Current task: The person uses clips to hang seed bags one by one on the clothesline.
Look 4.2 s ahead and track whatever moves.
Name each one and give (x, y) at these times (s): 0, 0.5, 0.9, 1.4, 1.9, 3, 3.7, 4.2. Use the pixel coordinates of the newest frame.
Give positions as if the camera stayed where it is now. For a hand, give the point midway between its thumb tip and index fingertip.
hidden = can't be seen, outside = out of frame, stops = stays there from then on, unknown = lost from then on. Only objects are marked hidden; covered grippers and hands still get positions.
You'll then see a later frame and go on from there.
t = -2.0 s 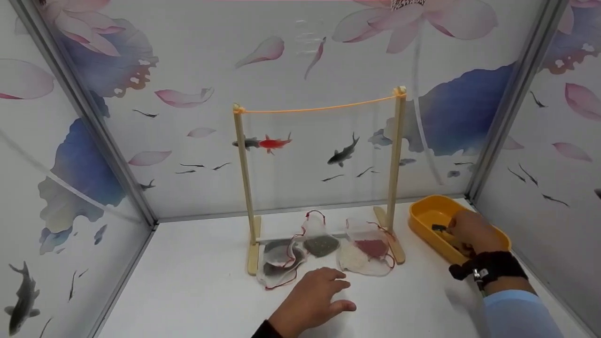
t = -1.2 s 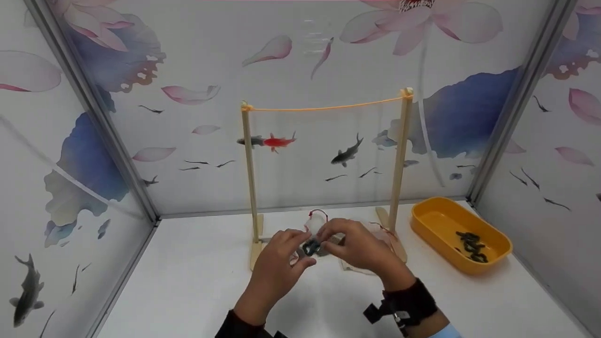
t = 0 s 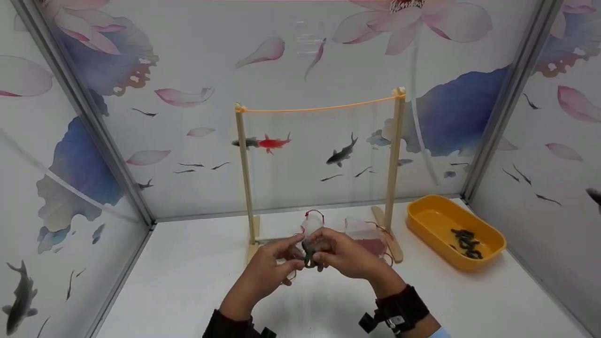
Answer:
mesh bag of red seeds: (368, 239) (368, 239) (368, 239) (368, 239) (352, 234) (359, 158) (371, 143) (373, 144)
dark green clip: (309, 253) (310, 256) (297, 249) (294, 249) (294, 250) (315, 126) (350, 109) (347, 111)
left hand: (311, 248) (311, 254) (299, 247) (296, 249) (296, 250) (321, 129) (356, 103) (359, 111)
right hand: (313, 250) (323, 247) (375, 245) (364, 243) (357, 247) (370, 148) (378, 130) (381, 132)

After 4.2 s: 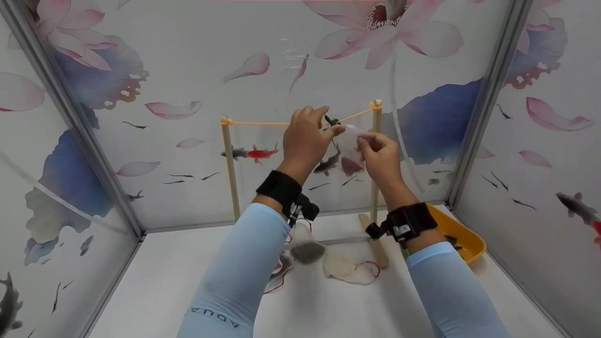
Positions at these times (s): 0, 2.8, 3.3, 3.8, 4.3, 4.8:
mesh bag of red seeds: (350, 153) (328, 165) stops
dark green clip: (332, 122) (341, 137) stops
dark green clip: hidden hidden hidden (428, 231) (359, 222) (317, 247)
left hand: (339, 122) (249, 273) (250, 273) (249, 272) (265, 251) (307, 254)

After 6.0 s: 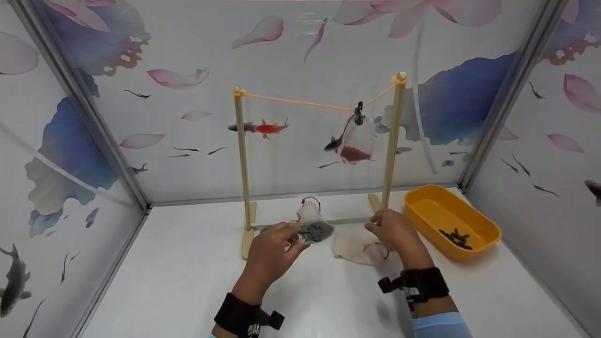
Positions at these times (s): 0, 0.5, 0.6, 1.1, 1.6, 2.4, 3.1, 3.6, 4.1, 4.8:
mesh bag of white seeds: (356, 247) (356, 247) (356, 247) (368, 236) (338, 178) (337, 142) (341, 151) (334, 155) stops
dark green clip: (307, 235) (304, 232) (304, 232) (298, 223) (302, 150) (325, 107) (333, 114) (338, 122) stops
left hand: (311, 239) (303, 237) (303, 236) (295, 228) (298, 156) (324, 104) (332, 122) (285, 207) (255, 245) (257, 252)
right hand: (369, 226) (384, 256) (383, 254) (371, 214) (352, 161) (348, 113) (350, 123) (352, 145) (392, 186) (440, 220)

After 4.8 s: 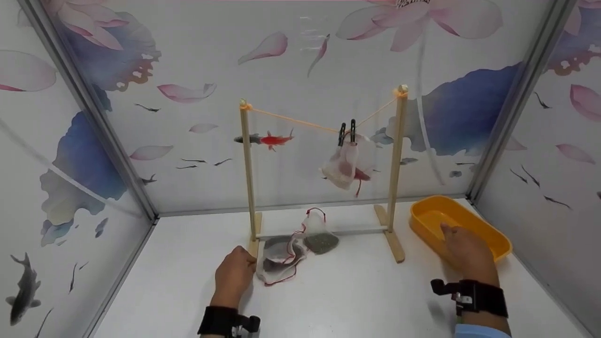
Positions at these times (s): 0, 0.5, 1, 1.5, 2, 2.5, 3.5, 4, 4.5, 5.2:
mesh bag of black seeds: (278, 250) (278, 250) (278, 250) (278, 250) (278, 250) (280, 251) (283, 252) (288, 243) (319, 171) (327, 162)
dark green clip: hidden hidden hidden (458, 221) (411, 209) (333, 230) (289, 246) (275, 235) (287, 163) (320, 126)
left hand: (261, 263) (261, 264) (261, 264) (260, 264) (260, 258) (301, 238) (288, 246) (273, 238) (286, 166) (321, 121)
right hand: (447, 232) (448, 245) (450, 245) (452, 219) (417, 200) (335, 225) (302, 255) (294, 228) (330, 155) (340, 139)

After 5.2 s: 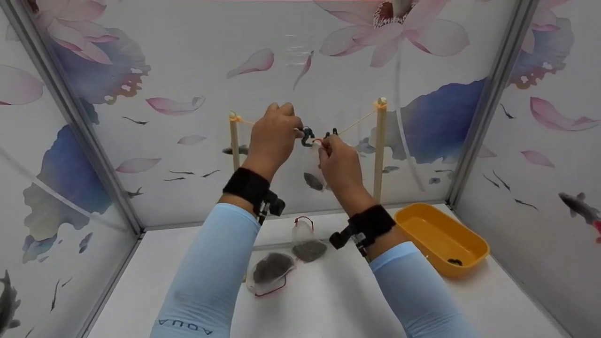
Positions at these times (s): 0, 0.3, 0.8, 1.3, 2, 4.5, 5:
left hand: (307, 132) (307, 126) (312, 134) (314, 134) (314, 134) (247, 272) (247, 272)
right hand: (325, 149) (325, 148) (322, 148) (323, 149) (322, 152) (431, 252) (423, 237)

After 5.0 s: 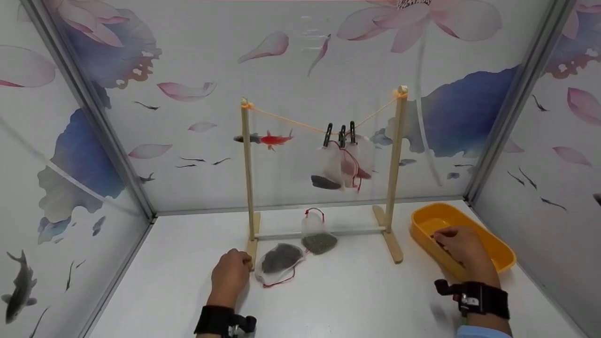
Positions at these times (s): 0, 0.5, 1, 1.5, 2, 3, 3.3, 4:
mesh bag of green seeds: (317, 237) (317, 237) (317, 237) (317, 237) (317, 237) (316, 234) (313, 236) (315, 199)
dark green clip: (439, 240) (406, 216) (349, 229) (316, 235) (308, 234) (294, 227) (293, 228) (285, 196)
left hand: (256, 262) (262, 251) (312, 246) (321, 246) (313, 244) (294, 237) (291, 238) (279, 204)
right hand: (439, 234) (409, 210) (346, 226) (324, 228) (320, 229) (324, 216) (321, 226) (323, 187)

